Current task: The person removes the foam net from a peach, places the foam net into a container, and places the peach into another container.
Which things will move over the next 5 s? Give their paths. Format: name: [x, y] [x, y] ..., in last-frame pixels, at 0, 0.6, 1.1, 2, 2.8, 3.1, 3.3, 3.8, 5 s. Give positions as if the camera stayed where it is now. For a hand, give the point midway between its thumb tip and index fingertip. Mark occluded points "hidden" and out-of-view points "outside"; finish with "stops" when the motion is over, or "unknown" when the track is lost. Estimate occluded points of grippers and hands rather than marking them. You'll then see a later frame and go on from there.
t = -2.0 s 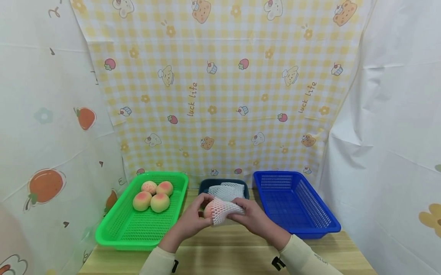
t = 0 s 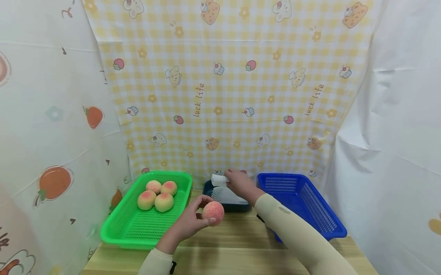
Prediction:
pink peach: [213, 213] [210, 213] [209, 212] [208, 211] [207, 211] [209, 212] [210, 213] [210, 214] [157, 203]
white foam net: [220, 180] [212, 176] [214, 192] [216, 192] [219, 190] stops
left hand: [212, 211] [209, 210] [208, 209] [206, 209] [206, 209] [208, 210] [209, 211] [209, 212] [156, 201]
right hand: [223, 182] [215, 176] [213, 193] [213, 198] [221, 190] [227, 196] [233, 202] [234, 208] [237, 218]

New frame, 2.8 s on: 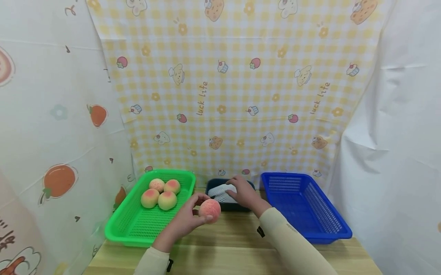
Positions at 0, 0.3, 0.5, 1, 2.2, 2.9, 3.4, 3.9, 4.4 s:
pink peach: [210, 211] [212, 212] [213, 213] [213, 213] [160, 202] [144, 200] [145, 207] [143, 212] [143, 212]
left hand: [209, 209] [211, 210] [212, 211] [212, 211] [159, 200] [143, 197] [145, 204] [143, 208] [143, 207]
right hand: [224, 189] [230, 196] [236, 202] [237, 208] [240, 217] [241, 219] [242, 221] [242, 222] [241, 224]

